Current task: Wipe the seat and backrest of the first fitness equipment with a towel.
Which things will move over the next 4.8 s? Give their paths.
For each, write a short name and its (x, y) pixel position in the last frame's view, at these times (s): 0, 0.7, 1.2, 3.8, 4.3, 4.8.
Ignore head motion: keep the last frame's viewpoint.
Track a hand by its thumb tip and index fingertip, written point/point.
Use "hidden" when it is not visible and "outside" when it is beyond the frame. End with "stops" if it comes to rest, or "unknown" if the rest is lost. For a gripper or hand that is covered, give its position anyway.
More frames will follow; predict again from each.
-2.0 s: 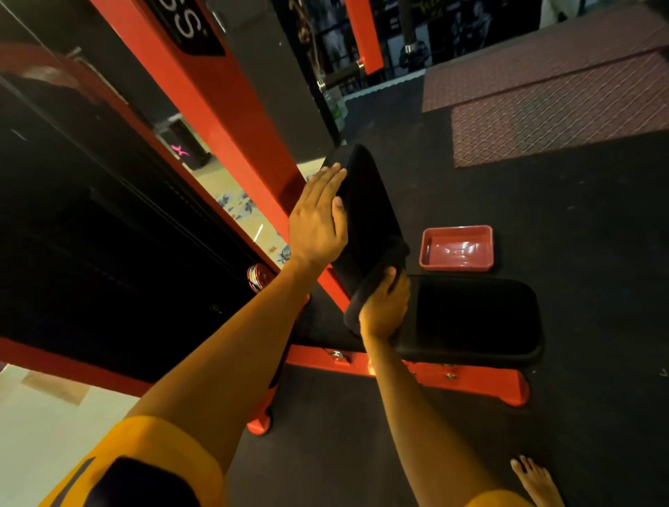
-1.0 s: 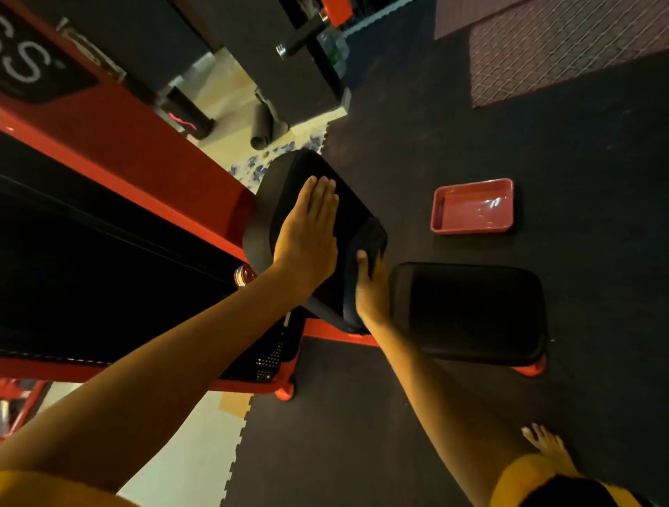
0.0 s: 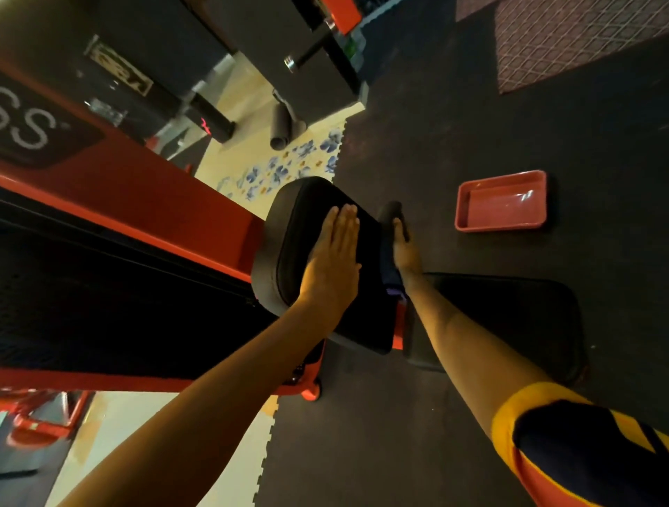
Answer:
dark blue and purple towel: (391, 249) (369, 306) (382, 336) (391, 234) (397, 272) (402, 311)
left hand: (364, 258)/(357, 210) (353, 295)/(355, 251) (351, 301)/(352, 257) (382, 279)/(374, 235) unknown
right hand: (397, 224)/(391, 226) (371, 310)/(378, 297) (380, 343)/(392, 335) (393, 220)/(384, 230) unknown

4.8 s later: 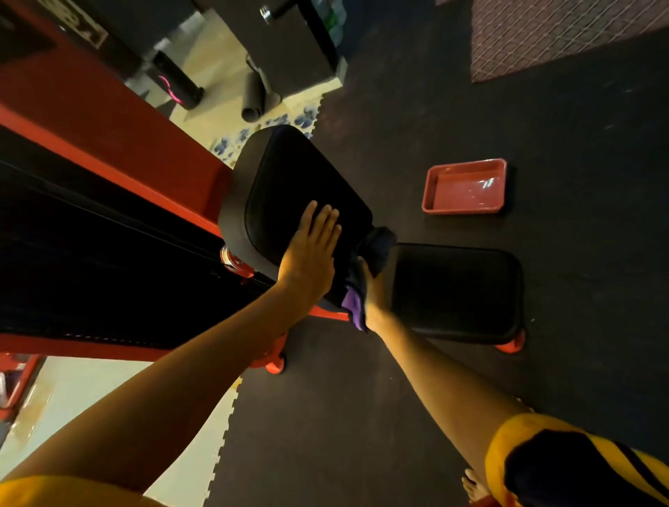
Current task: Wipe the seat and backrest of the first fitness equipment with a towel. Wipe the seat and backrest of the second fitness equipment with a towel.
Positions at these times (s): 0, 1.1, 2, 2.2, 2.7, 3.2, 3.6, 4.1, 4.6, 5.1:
dark blue and purple towel: (366, 269) (352, 288) (343, 443) outside outside hidden hidden hidden hidden hidden
left hand: (337, 256)/(342, 217) (327, 266)/(330, 224) (312, 406)/(271, 381) outside/(267, 500) outside unknown
right hand: (354, 259)/(363, 253) (356, 264)/(350, 266) (326, 453)/(313, 388) outside/(308, 477) outside unknown

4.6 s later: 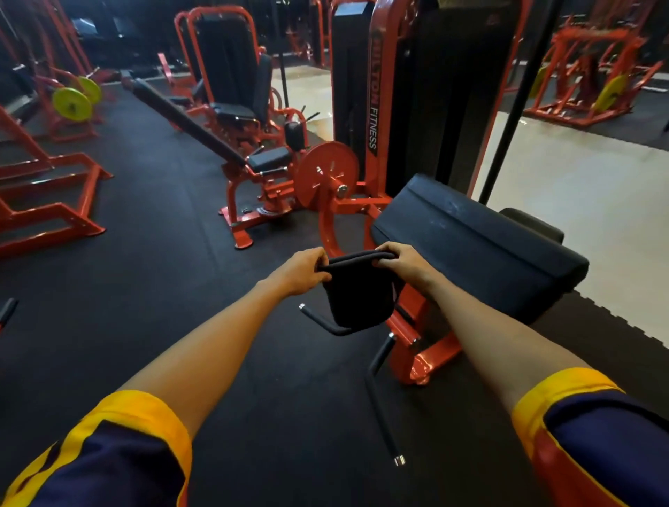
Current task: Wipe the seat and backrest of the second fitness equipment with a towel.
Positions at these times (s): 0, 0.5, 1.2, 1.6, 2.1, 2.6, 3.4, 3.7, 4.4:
dark blue and purple towel: (359, 290) (357, 234) (396, 204) (399, 198) (421, 194) (409, 201) (411, 191) (426, 198) (399, 214)
left hand: (326, 277)/(322, 268) (334, 205)/(344, 197) (390, 179)/(397, 177) (412, 172)/(421, 173) (425, 174)/(433, 183) (425, 178)/(435, 184) (424, 176)/(433, 180) (425, 177)/(436, 182) (426, 188)/(446, 184)
right hand: (375, 265)/(374, 258) (376, 218)/(378, 215) (417, 191)/(426, 187) (386, 184)/(409, 184) (421, 183)/(437, 176) (407, 193)/(426, 187) (413, 178)/(430, 177) (433, 182)/(450, 184) (400, 205)/(417, 202)

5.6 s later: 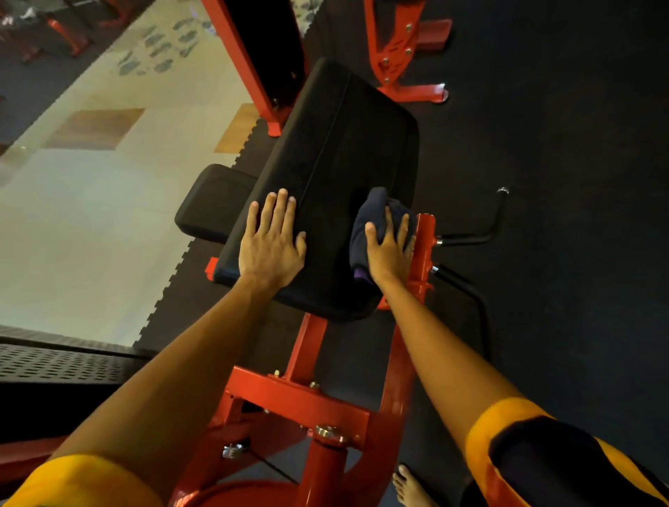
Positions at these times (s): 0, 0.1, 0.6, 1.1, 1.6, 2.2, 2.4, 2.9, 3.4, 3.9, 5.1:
dark blue and purple towel: (379, 233) (378, 237) (392, 238) (392, 243) (388, 222) (356, 219) (354, 187) (328, 171) (310, 184) (296, 192) (365, 179)
left hand: (301, 229)/(286, 197) (305, 231)/(288, 197) (310, 227)/(290, 195) (313, 225)/(292, 194) (314, 227)/(294, 194) (297, 228)/(273, 199) (286, 222)/(250, 204) (283, 224)/(248, 206) (282, 223)/(246, 210) (283, 221)/(248, 208) (290, 194)/(260, 176)
right hand: (370, 226)/(390, 212) (367, 233)/(389, 219) (397, 232)/(421, 235) (395, 238)/(420, 231) (370, 219)/(382, 192) (334, 237)/(326, 203) (334, 187)/(330, 154) (304, 175)/(296, 143) (275, 192)/(266, 163) (271, 214)/(250, 193) (355, 177)/(362, 150)

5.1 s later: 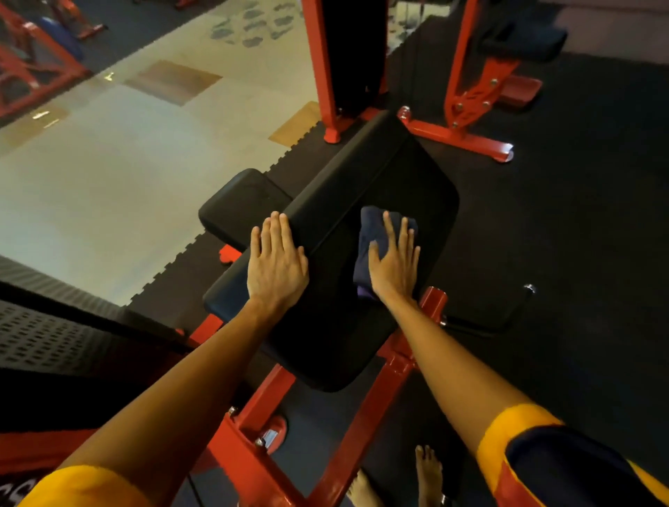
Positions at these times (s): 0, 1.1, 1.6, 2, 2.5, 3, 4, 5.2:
dark blue and purple towel: (383, 249) (410, 250) (417, 265) (420, 284) (421, 268) (411, 231) (347, 197) (361, 171)
left hand: (300, 246)/(279, 218) (337, 224)/(303, 199) (338, 222)/(306, 196) (347, 233)/(329, 201) (346, 232)/(329, 199) (346, 232)/(328, 199) (328, 222)/(297, 198) (328, 222)/(296, 203)
right hand: (373, 244)/(391, 219) (412, 244)/(437, 229) (423, 255)/(446, 258) (433, 266)/(446, 281) (430, 255)/(453, 263) (403, 219)/(422, 205) (328, 216)/(316, 182) (340, 175)/(344, 145)

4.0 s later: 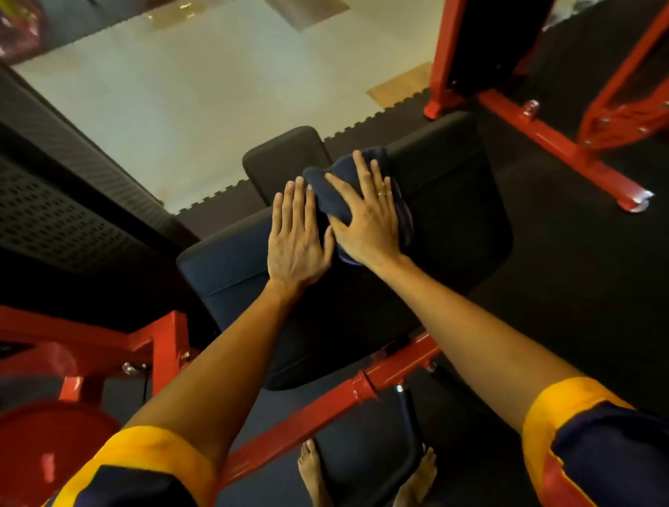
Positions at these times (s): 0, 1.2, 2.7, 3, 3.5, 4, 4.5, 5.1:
dark blue and purple towel: (362, 202) (393, 177) (435, 160) (463, 153) (471, 183) (482, 219) (466, 260) (476, 259)
left hand: (329, 223)/(304, 186) (330, 223)/(305, 189) (389, 177)/(367, 155) (402, 176)/(380, 148) (413, 176)/(383, 144) (397, 199)/(381, 160) (396, 243)/(415, 210) (400, 246)/(414, 211)
right hand: (333, 216)/(333, 173) (366, 173)/(386, 139) (406, 154)/(416, 123) (451, 141)/(476, 118) (469, 169)/(505, 160) (471, 208)/(507, 189) (453, 248)/(488, 228) (482, 247)/(518, 252)

